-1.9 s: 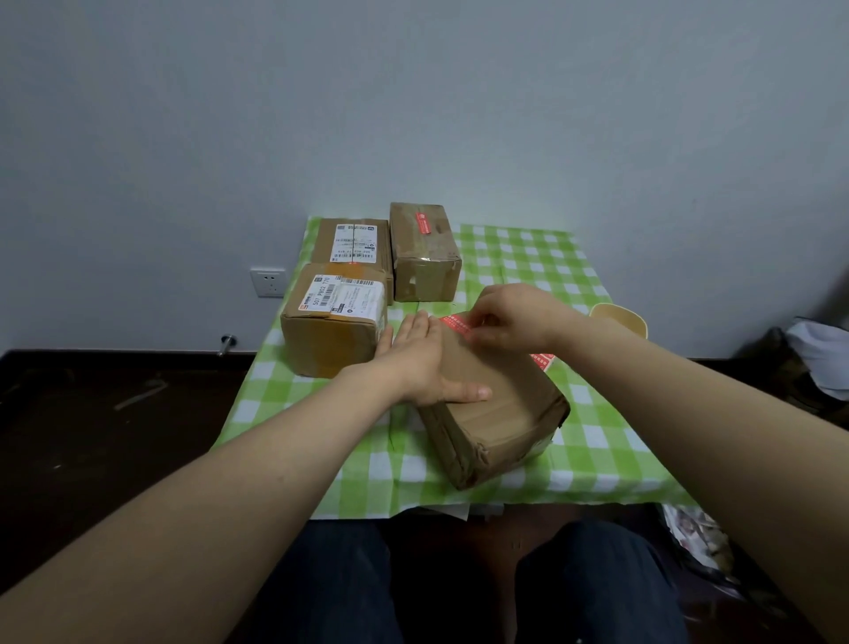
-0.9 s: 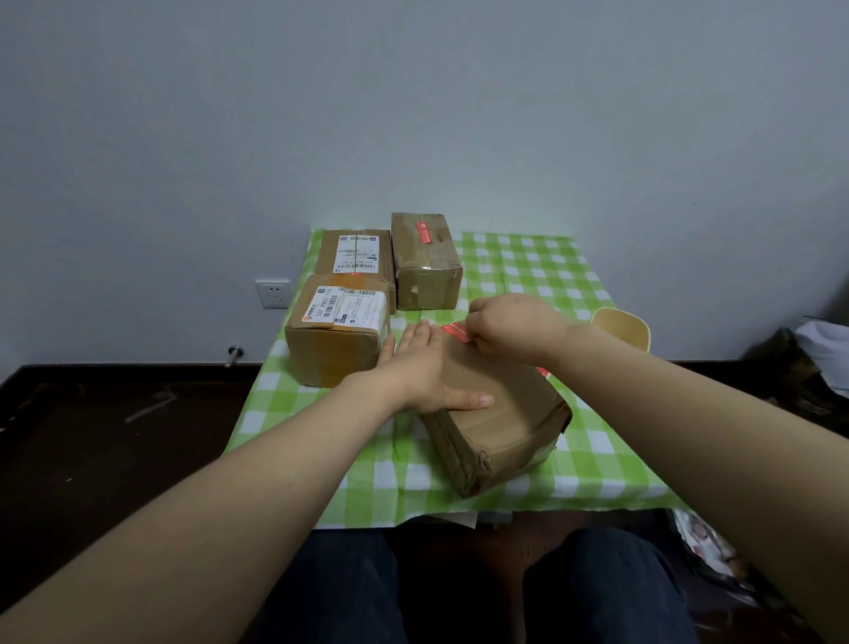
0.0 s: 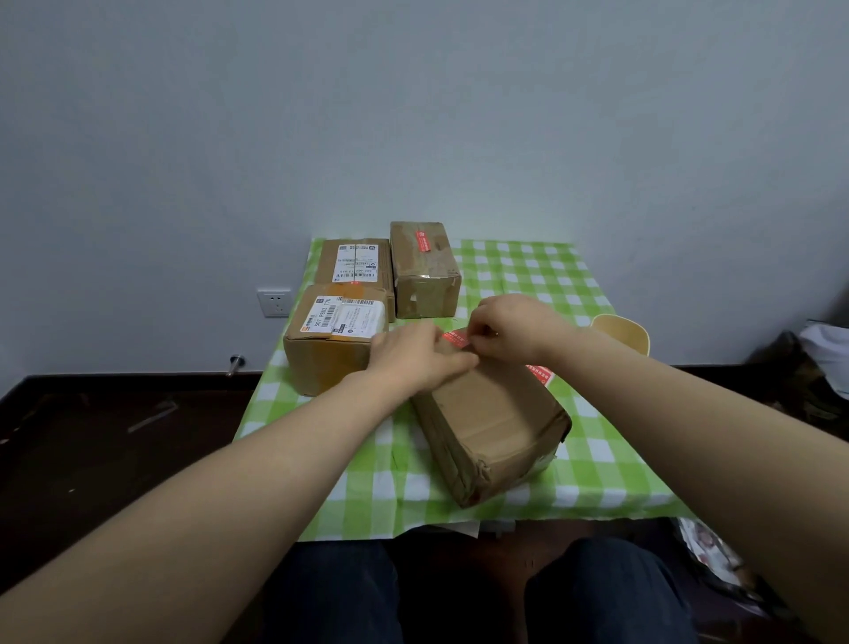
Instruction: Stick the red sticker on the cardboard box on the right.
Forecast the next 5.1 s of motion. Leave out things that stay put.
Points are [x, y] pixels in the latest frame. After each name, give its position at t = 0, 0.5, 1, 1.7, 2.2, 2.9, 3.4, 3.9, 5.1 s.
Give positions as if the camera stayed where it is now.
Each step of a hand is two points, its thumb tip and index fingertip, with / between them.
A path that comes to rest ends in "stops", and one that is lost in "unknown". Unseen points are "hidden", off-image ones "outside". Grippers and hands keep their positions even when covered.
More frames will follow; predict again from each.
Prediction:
long brown cardboard box: [488, 420] [488, 420] [488, 420] [488, 420] [488, 420] [485, 416] [486, 419] [469, 384] [491, 406]
red sticker: [455, 340] hidden hidden hidden [454, 331] [442, 323] [444, 316] [460, 302] [489, 312]
left hand: [478, 355]/[451, 346] [470, 327]/[470, 334] [465, 326]/[466, 334] [463, 317]/[464, 326] [451, 308]/[458, 320] [436, 301]/[442, 321] [442, 284]/[444, 302] [457, 267]/[450, 295] [490, 269]/[494, 296]
right hand: [469, 333]/[468, 329] [469, 347]/[464, 304] [461, 367]/[451, 328] [462, 368]/[450, 328] [464, 366]/[457, 321] [463, 366]/[460, 317] [427, 394]/[473, 296] [440, 387]/[489, 294] [500, 364]/[496, 316]

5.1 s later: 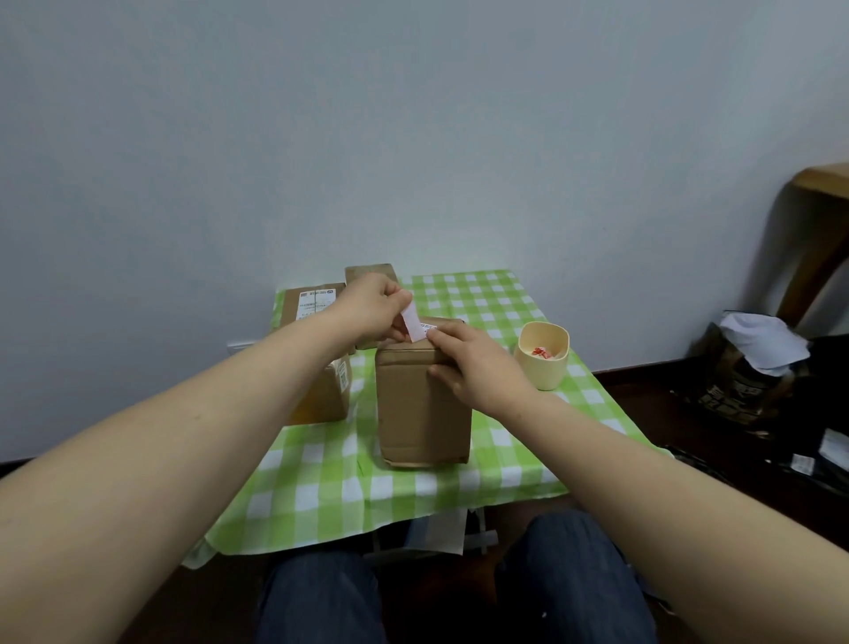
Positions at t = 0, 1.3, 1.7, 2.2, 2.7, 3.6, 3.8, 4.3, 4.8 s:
long brown cardboard box: [423, 396] [401, 379] [416, 404] [435, 410] [426, 414] stops
red sticker: [413, 321] [349, 252] [356, 314] [379, 313] [398, 325] [424, 336] [424, 340] [440, 332] [459, 304]
left hand: [409, 289]/[414, 308] [349, 246]/[379, 275] [342, 304]/[358, 332] [364, 301]/[380, 326] [404, 321]/[394, 326] [420, 322]/[425, 333] [423, 327]/[424, 336] [431, 332]/[417, 314] [423, 352]/[406, 304]
right hand: [430, 364]/[425, 327] [440, 355]/[442, 363] [463, 393]/[469, 371] [483, 388]/[476, 383] [473, 346]/[460, 335] [431, 345]/[429, 354] [431, 350]/[431, 354] [443, 335]/[442, 325] [460, 311]/[465, 302]

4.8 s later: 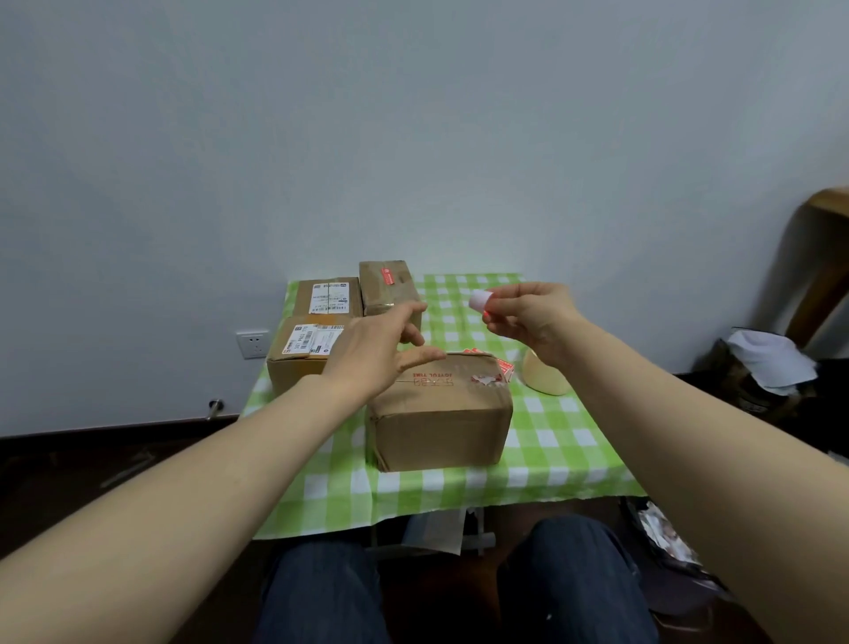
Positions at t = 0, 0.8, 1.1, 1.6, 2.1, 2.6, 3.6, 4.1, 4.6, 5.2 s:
red sticker: [480, 303] [454, 314] [441, 323] [430, 347] [417, 368] [418, 375] stops
left hand: [442, 349]/[426, 300] [450, 330]/[444, 334] [424, 336]/[420, 330] [406, 351]/[407, 348] [397, 368]/[394, 363] [405, 374]/[394, 364] [401, 372]/[390, 365] [398, 376]/[386, 366] [397, 376]/[384, 362] [410, 360]/[410, 348]
right hand: [481, 310]/[486, 302] [445, 335]/[452, 300] [466, 315]/[465, 306] [460, 343]/[463, 344] [448, 368]/[453, 372] [441, 375]/[450, 373] [446, 370]/[445, 372] [448, 372]/[448, 371] [446, 373]/[449, 371] [442, 354]/[436, 352]

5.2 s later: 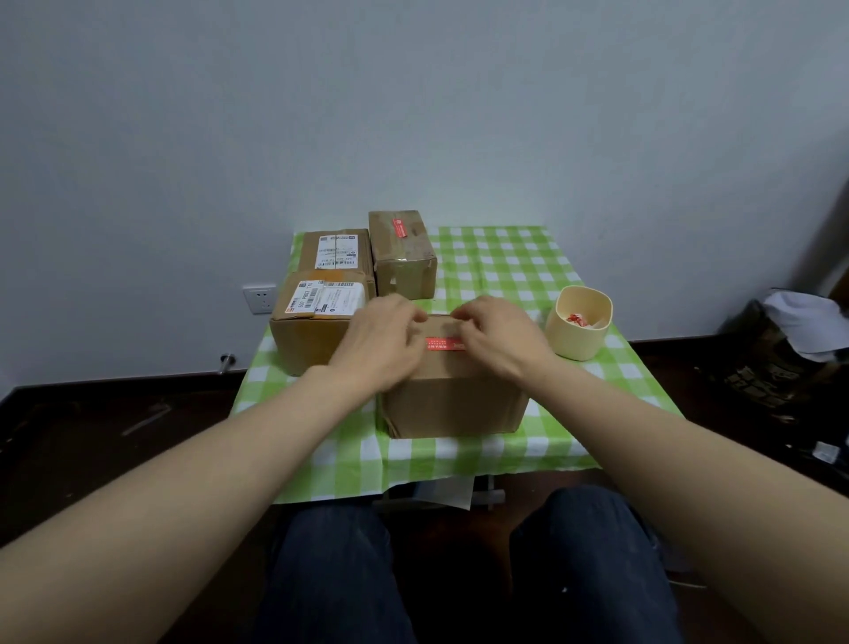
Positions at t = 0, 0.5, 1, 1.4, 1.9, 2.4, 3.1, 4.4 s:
left hand: [424, 323]/[424, 309] [440, 398]/[419, 319] [442, 398]/[424, 317] [438, 404]/[420, 309] [443, 410]/[430, 314] [430, 401]/[418, 308] [427, 408]/[429, 325] [417, 386]/[370, 312]
right hand: [460, 317]/[453, 314] [483, 387]/[463, 329] [467, 388]/[457, 332] [447, 383]/[448, 319] [438, 402]/[436, 319] [423, 401]/[418, 314] [449, 394]/[433, 333] [488, 360]/[505, 287]

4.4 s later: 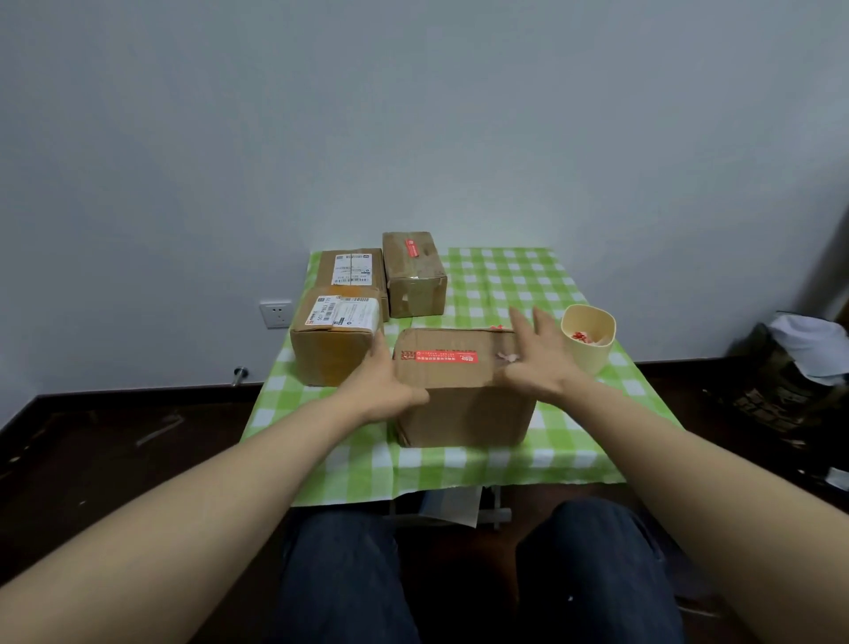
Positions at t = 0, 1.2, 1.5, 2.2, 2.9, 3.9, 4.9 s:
long brown cardboard box: [463, 386] [462, 320] [465, 318] [468, 284] [518, 236] [468, 255] hidden
red sticker: [446, 356] hidden hidden hidden [485, 209] hidden hidden
small cardboard box with orange tape: [337, 335] [337, 335] [337, 335] [337, 335] [337, 335] [337, 335] [435, 249]
left hand: [428, 396]/[385, 326] [414, 274]/[405, 283] [390, 260]/[393, 274] [464, 248]/[429, 273] [414, 197]/[405, 223] [363, 258]/[365, 250] [416, 189]/[425, 228]
right hand: [496, 373]/[512, 305] [533, 287]/[505, 335] [511, 309]/[500, 337] [520, 281]/[495, 316] [547, 227]/[528, 253] [487, 246]/[499, 261] [485, 209]/[461, 260]

